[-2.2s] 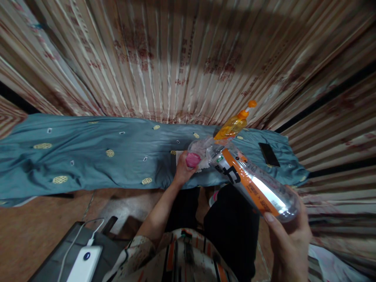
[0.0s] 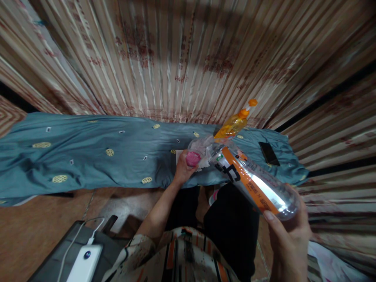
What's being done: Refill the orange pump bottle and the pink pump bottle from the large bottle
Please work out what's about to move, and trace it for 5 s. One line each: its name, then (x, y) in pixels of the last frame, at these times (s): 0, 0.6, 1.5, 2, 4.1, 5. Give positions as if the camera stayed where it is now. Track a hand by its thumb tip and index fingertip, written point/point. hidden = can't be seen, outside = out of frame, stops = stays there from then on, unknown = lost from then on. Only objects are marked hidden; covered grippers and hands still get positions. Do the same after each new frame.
right hand: (260, 206)/(288, 185) (260, 205)/(288, 185) (260, 203)/(285, 185) (259, 203)/(286, 184) (258, 205)/(284, 185) (249, 207)/(279, 185)

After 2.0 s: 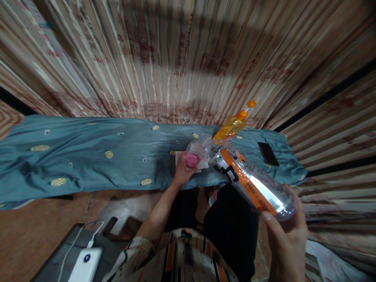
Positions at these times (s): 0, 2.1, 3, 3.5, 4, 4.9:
right hand: (258, 205)/(285, 186) (257, 207)/(283, 187) (248, 209)/(278, 187) stops

